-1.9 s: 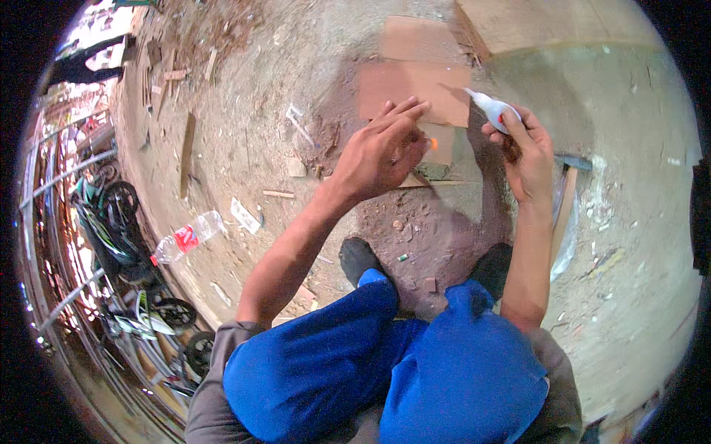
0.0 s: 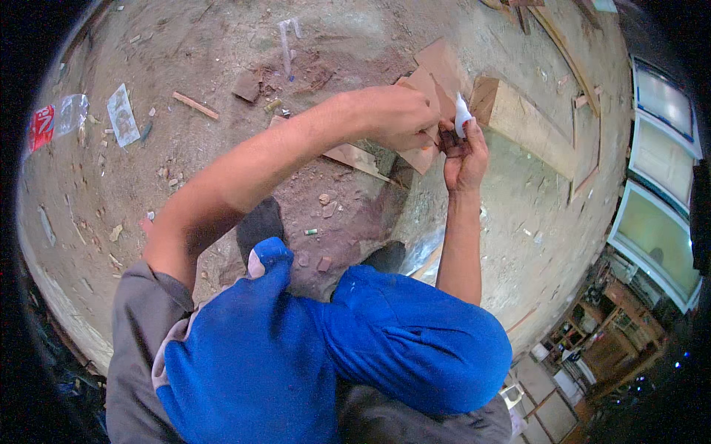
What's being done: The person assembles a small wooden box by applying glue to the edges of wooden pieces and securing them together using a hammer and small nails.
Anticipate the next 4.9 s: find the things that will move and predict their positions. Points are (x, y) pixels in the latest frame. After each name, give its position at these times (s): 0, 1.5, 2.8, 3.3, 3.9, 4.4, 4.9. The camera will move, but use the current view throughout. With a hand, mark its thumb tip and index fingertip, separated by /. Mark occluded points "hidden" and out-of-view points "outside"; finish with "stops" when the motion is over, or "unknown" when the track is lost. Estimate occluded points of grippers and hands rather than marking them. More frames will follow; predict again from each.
white glue bottle: (462, 115) (442, 188) (480, 166) (472, 169) (471, 176) (452, 170) (483, 179)
orange glue cap: hidden (420, 166) (418, 126) stops
left hand: (423, 141)/(417, 129) (416, 168)/(417, 157) (413, 131)/(418, 116) (415, 132)/(422, 117) (411, 128)/(418, 113) stops
right hand: (475, 122)/(462, 115) (451, 195)/(445, 182) (462, 160)/(479, 164) (453, 165)/(473, 166) (446, 173)/(470, 173) (433, 171)/(455, 169) (464, 179)/(484, 178)

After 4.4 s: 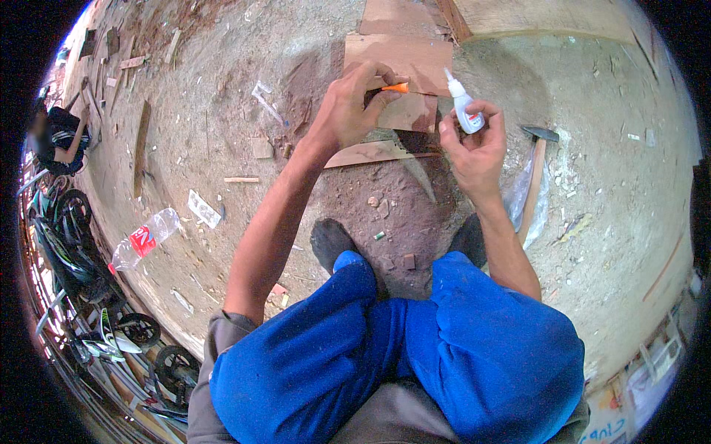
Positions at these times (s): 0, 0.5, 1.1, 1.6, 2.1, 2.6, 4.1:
white glue bottle: (464, 108) (497, 96) (512, 92) (526, 94) (539, 96) stops
right hand: (444, 122)/(467, 105) (475, 110)/(499, 95) (485, 106)/(515, 90) (497, 106)/(530, 90) (509, 109)/(544, 93) (510, 112)/(545, 93) (505, 112)/(539, 94)

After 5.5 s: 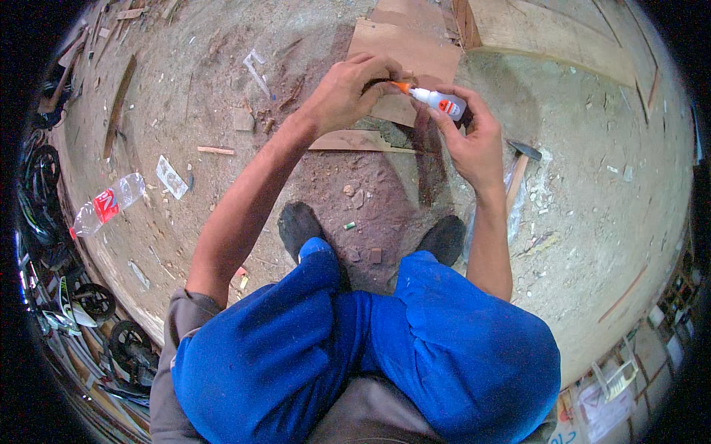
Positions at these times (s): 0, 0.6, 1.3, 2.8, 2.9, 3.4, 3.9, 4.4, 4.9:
white glue bottle: (441, 103) (422, 100) (421, 100) (496, 126) (496, 126) (501, 133) stops
orange glue cap: (401, 85) (391, 82) (393, 80) (500, 106) (497, 103) (503, 106) stops
left hand: (386, 84)/(401, 73) (377, 81)/(400, 69) (380, 83)/(392, 69) (378, 121)/(407, 77) (371, 114)/(401, 74) (337, 95)/(368, 61) (341, 94)/(361, 59) (348, 94)/(367, 57) (361, 112)/(374, 62)
right hand: (436, 110)/(440, 90) (423, 109)/(427, 85) (422, 112)/(432, 90) (497, 136)/(501, 136) (501, 137)/(504, 135) (493, 157)/(496, 153) (493, 154)/(489, 151) (476, 166)/(471, 169) (501, 196)/(517, 189)

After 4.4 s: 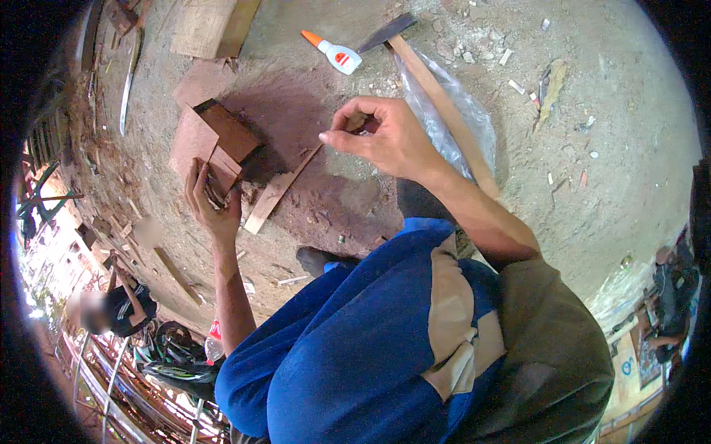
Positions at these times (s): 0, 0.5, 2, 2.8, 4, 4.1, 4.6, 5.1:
hammer with wooden handle: (435, 94) (427, 79) (497, 36) stops
clear plastic bag: (449, 117) (449, 117) (458, 140) (453, 137) (468, 137) (470, 134) (471, 133) (340, 226)
left hand: (233, 181)/(203, 164) (248, 181)/(208, 161) (255, 167)/(210, 149) (257, 166)/(212, 148) (251, 160)/(209, 149) (251, 160)/(211, 149) (254, 160)/(211, 148) (244, 162)/(208, 149)
right hand: (328, 134)/(339, 133) (432, 94)/(444, 66) (464, 125)/(464, 114) (466, 143)/(458, 137) (492, 136)/(491, 128) (494, 134)/(495, 127) (496, 130)/(498, 125) (268, 124)/(267, 108)

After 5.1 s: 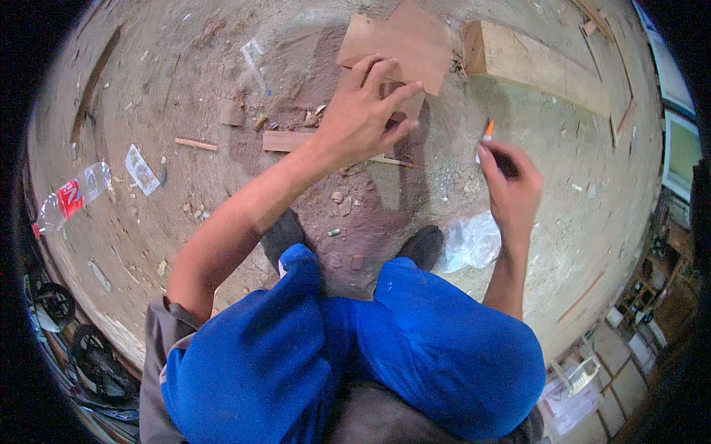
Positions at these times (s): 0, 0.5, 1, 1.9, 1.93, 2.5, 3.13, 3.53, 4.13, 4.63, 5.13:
left hand: (413, 122)/(428, 85) (406, 97)/(417, 83) (411, 87)/(411, 76) (409, 74)/(410, 70) (408, 73)/(409, 69) (409, 74)/(413, 67) (420, 83)/(426, 70) (416, 83)/(424, 69) (421, 84)/(416, 75) (425, 86)/(412, 76) (416, 84)/(409, 75)
right hand: (488, 155)/(489, 146) (439, 88)/(442, 83) (437, 80)/(442, 71) (439, 83)/(446, 76) (439, 83)/(446, 77) (438, 84)/(446, 81) (437, 83)/(445, 80) (433, 83)/(439, 75) (435, 88)/(441, 83) (516, 208)/(535, 209) (520, 208)/(527, 213)

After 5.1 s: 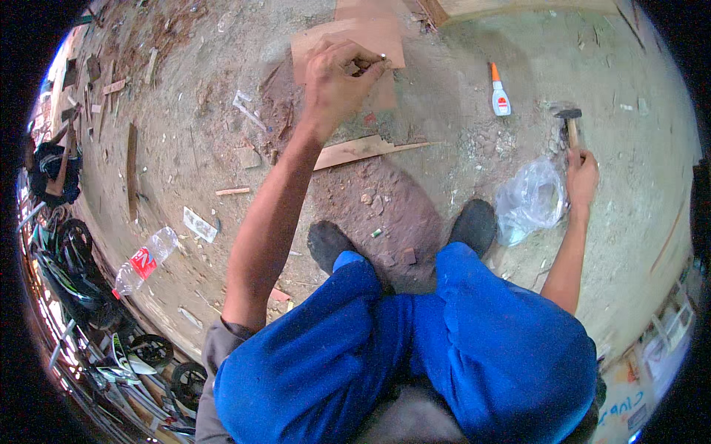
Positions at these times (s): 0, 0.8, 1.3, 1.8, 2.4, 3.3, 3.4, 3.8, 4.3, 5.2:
hammer with wooden handle: (574, 147) (423, 95) (432, 82) (415, 100) (417, 100) (430, 98) (428, 96) (430, 100) (439, 98) (435, 101)
small nail: (381, 58) (387, 61) (390, 63) (388, 64) (388, 65) (396, 61) (394, 62) (395, 58) (394, 62) (403, 57)
left hand: (383, 66)/(372, 60) (392, 68)/(382, 62) (387, 71)/(379, 63) (392, 69)/(382, 63) (394, 71)/(381, 61) (396, 69)/(385, 59) (392, 70)/(383, 61) (395, 63)/(383, 56) (394, 68)/(384, 61) (405, 74)/(390, 47)
right hand: (572, 150)/(582, 154) (439, 112)/(445, 100) (448, 102)/(451, 94) (440, 117)/(444, 102) (440, 114)/(442, 109) (448, 112)/(449, 114) (445, 110)/(447, 113) (444, 119)/(447, 117) (452, 120)/(453, 115) (451, 121)/(452, 114)

